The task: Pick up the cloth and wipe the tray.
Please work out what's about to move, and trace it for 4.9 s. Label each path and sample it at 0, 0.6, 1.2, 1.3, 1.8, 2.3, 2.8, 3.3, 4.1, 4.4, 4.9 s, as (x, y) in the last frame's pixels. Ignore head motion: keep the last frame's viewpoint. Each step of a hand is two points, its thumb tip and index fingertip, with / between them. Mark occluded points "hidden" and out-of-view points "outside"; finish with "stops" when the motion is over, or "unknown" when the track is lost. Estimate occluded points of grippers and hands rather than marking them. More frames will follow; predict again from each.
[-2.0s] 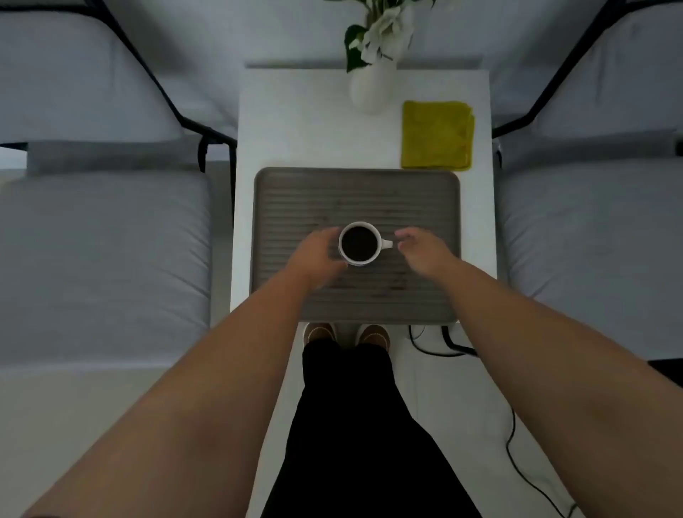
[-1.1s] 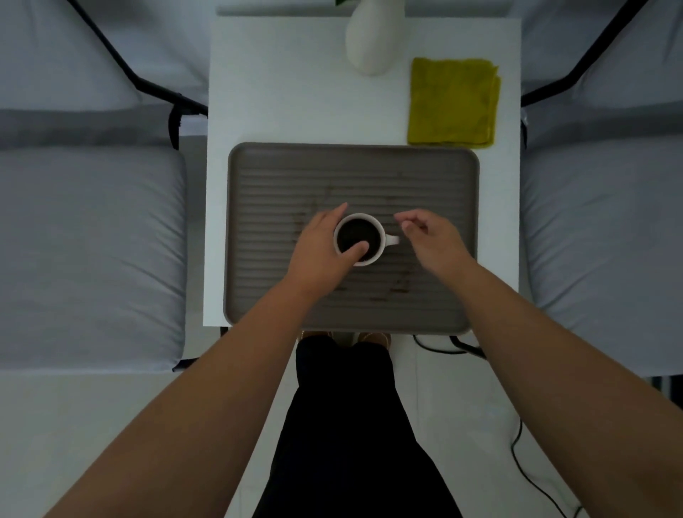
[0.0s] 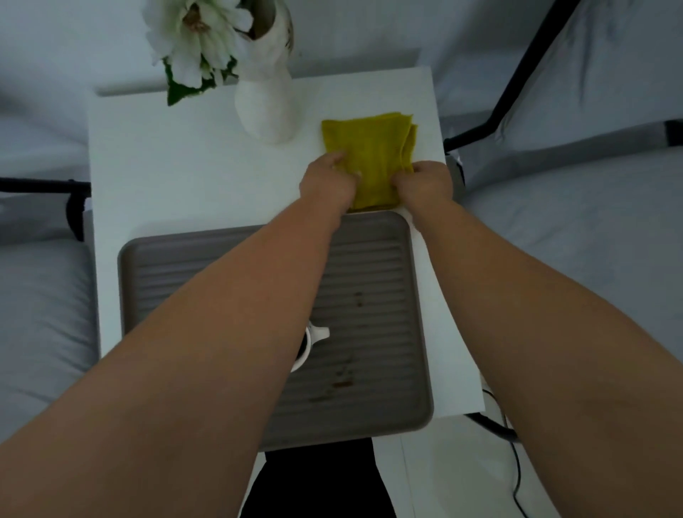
yellow cloth: (369, 158) (377, 222) (340, 272) (341, 270) (291, 272) (292, 269) (267, 275) (200, 291) (210, 309) (179, 325) (212, 351)
left hand: (358, 173)/(345, 151) (316, 225)/(321, 218) (225, 280)/(221, 261) (186, 307)/(170, 283) (126, 349)/(111, 318) stops
right hand: (399, 182)/(410, 183) (412, 209)/(421, 209) (340, 295)/(331, 271) (332, 293)/(325, 274) (278, 282)/(265, 282) (281, 280)/(269, 275) (251, 286)/(238, 278) (188, 306)/(183, 285) (214, 322)/(223, 300) (183, 349)/(187, 321) (204, 383)/(213, 351)

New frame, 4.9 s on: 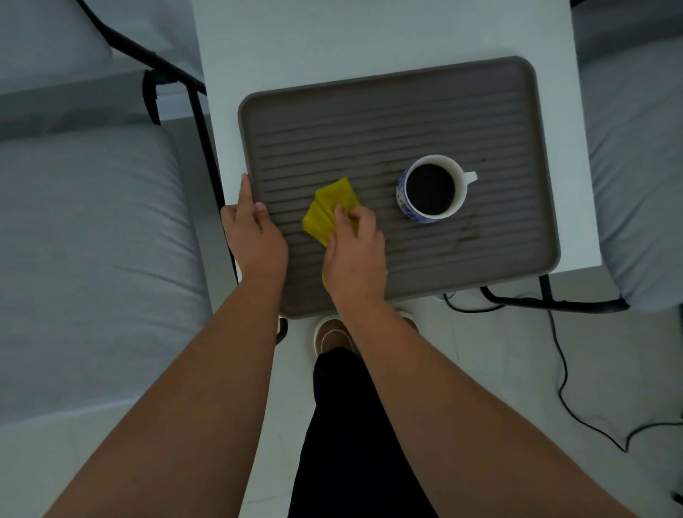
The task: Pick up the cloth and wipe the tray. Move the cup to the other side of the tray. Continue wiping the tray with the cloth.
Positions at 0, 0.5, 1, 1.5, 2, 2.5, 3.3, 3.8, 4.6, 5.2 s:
white and blue cup of coffee: (432, 189) (432, 189) (432, 189) (449, 173) (496, 102) (501, 96) stops
yellow cloth: (335, 216) (357, 246) (368, 252) (368, 252) (368, 252) (368, 252) (359, 233) (470, 183) (384, 180) (389, 171)
left hand: (255, 206)/(239, 179) (261, 206)/(242, 181) (417, 228)/(388, 180) (447, 209)/(420, 159) (490, 139)/(472, 83) (494, 133)/(479, 74) (267, 233)/(252, 204) (261, 232)/(248, 202) stops
right hand: (333, 244)/(340, 212) (382, 248)/(377, 227) (474, 193)/(464, 171) (484, 169)/(483, 151) (534, 104)/(529, 92) (537, 100)/(535, 85) (359, 271)/(361, 235) (462, 196)/(480, 162) (382, 200)/(378, 163) (388, 190)/(386, 152)

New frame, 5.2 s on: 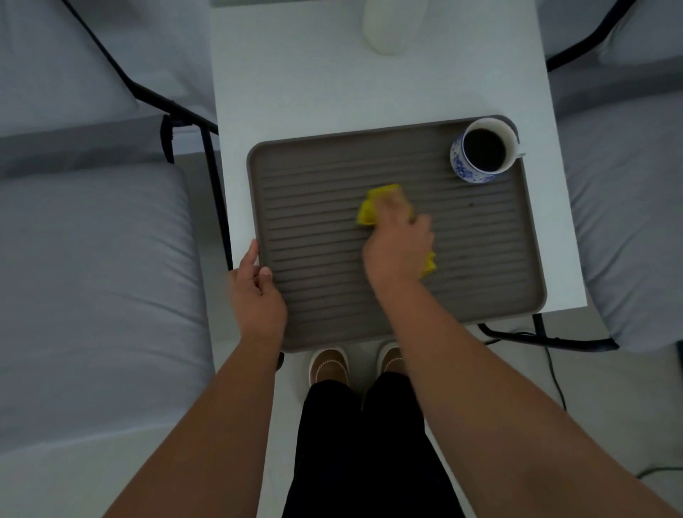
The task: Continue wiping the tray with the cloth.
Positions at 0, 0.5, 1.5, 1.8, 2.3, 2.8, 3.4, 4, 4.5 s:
yellow cloth: (384, 214) (405, 209) (414, 258) (347, 283) (323, 284) (467, 269) (476, 283) (356, 299) (436, 277)
right hand: (383, 230)/(382, 196) (409, 230)/(405, 198) (410, 284)/(415, 247) (359, 318)/(342, 279) (327, 318)/(315, 282) (462, 289)/(468, 260) (494, 309)/(476, 278) (371, 324)/(356, 299) (436, 308)/(434, 273)

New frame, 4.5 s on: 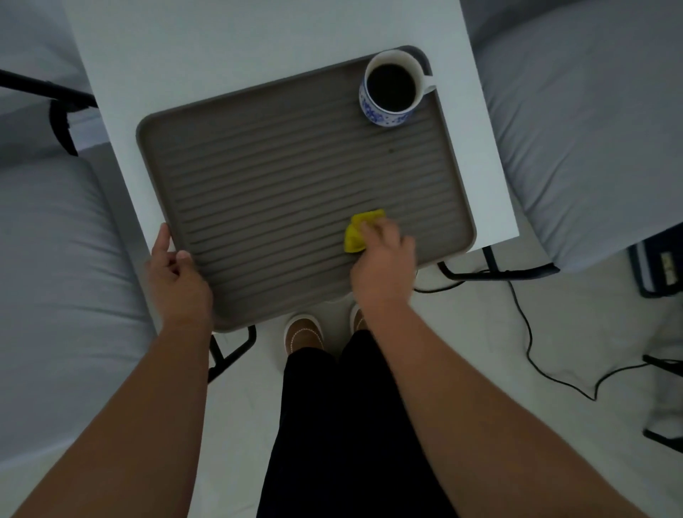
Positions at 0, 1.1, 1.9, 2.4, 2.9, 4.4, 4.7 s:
yellow cloth: (365, 232) (341, 229) (387, 162) (234, 234) (353, 200) (268, 225) (400, 203)
right hand: (368, 263)/(363, 228) (354, 251)/(337, 224) (399, 185)/(387, 148) (240, 257)/(223, 232) (358, 229)/(351, 197) (273, 247)/(259, 211) (417, 235)/(395, 201)

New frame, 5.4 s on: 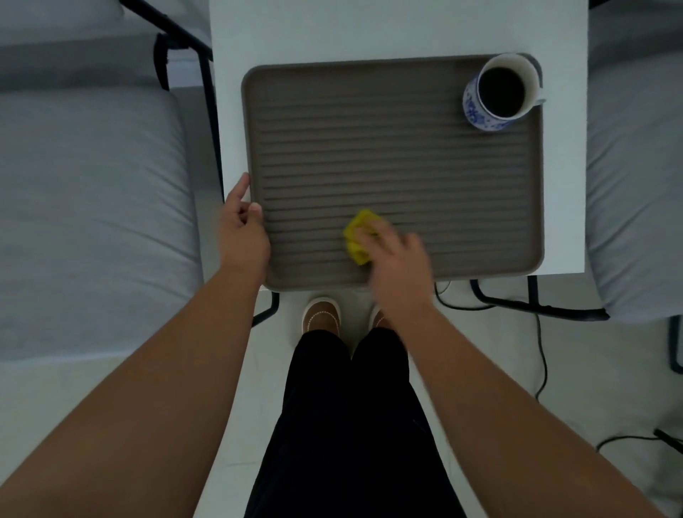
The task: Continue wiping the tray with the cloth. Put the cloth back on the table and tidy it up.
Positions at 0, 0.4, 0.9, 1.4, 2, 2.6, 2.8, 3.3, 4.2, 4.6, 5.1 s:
yellow cloth: (365, 236) (447, 201) (424, 172) (303, 149) (313, 100) (296, 207) (335, 212) (367, 176) (350, 57) outside outside
left hand: (253, 207)/(244, 175) (253, 206)/(243, 174) (253, 206)/(244, 175) (255, 206)/(246, 175) (256, 205)/(247, 170) (250, 209)/(247, 171) (255, 199)/(247, 174) (377, 194)/(366, 162) (289, 71)/(297, 42) outside outside
right hand: (382, 268)/(359, 238) (444, 230)/(449, 192) (431, 198)/(423, 156) (311, 168)/(296, 134) (318, 116)/(310, 81) (312, 231)/(282, 205) (342, 202)/(327, 168) (394, 146)/(363, 150) outside/(410, 2) outside outside

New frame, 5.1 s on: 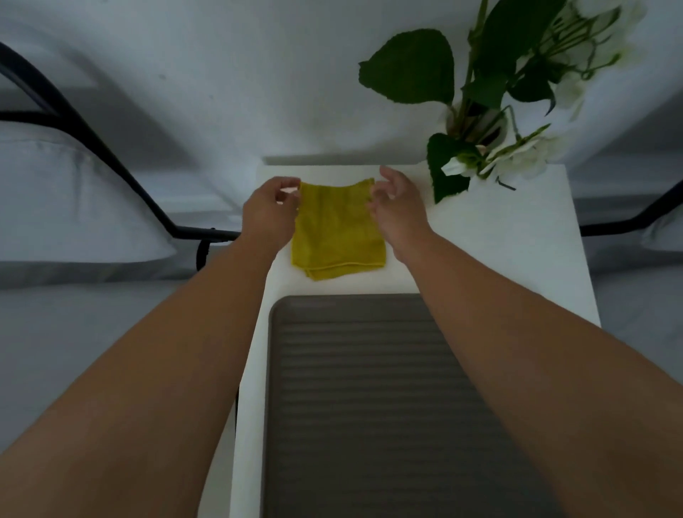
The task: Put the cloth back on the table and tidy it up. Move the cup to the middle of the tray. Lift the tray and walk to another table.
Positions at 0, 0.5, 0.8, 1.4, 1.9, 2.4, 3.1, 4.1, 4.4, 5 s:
white and blue cup of coffee: (517, 340) (517, 340) (517, 340) (517, 334) (502, 354) (425, 403) (422, 439) (422, 439) outside hidden
gray ribbed tray: (416, 417) (416, 417) (416, 417) (416, 417) (416, 417) (416, 417) (416, 417) (438, 453) outside hidden
left hand: (297, 192)/(298, 180) (328, 256)/(319, 221) (382, 304)/(374, 261) (503, 374)/(482, 313) (487, 387)/(476, 327) (418, 443)/(400, 382) (374, 458)/(336, 395) (258, 441)/(250, 423) (276, 504)/(276, 467) unknown
right hand: (379, 188)/(381, 171) (366, 248)/(360, 220) (490, 288)/(475, 268) (571, 342)/(556, 327) (542, 366)/(528, 352) (467, 405)/(451, 393) (511, 416)/(509, 388) (611, 464)/(609, 443) outside unknown

